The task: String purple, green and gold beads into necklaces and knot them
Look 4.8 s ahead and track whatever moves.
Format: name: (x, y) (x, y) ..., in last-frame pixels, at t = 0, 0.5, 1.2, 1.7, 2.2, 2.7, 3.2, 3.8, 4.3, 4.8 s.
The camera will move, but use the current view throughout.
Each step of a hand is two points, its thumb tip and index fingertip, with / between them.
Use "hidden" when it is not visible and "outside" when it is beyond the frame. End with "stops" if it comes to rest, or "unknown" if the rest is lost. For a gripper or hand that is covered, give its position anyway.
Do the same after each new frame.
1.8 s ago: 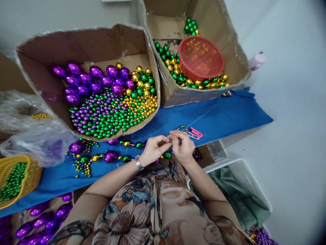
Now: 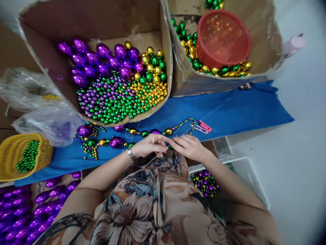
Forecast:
purple, green and gold bead necklace: (144, 134) (145, 134) (155, 135) (156, 125) stops
left hand: (170, 150)/(174, 143) (173, 137)/(173, 136) (182, 137)/(181, 135) (180, 128)/(179, 128) (175, 125)/(178, 126) (173, 124)/(176, 125) (173, 124)/(177, 125) (173, 125)/(177, 126) (174, 125)/(177, 126) (174, 126)/(180, 127)
right hand: (174, 144)/(168, 143) (245, 110)/(243, 102) (180, 126)/(179, 125) (185, 134)/(185, 133) (208, 142)/(205, 139) (212, 145)/(209, 142) (215, 145)/(212, 143) (219, 146)/(212, 142) (216, 146)/(211, 142) (206, 146)/(202, 142)

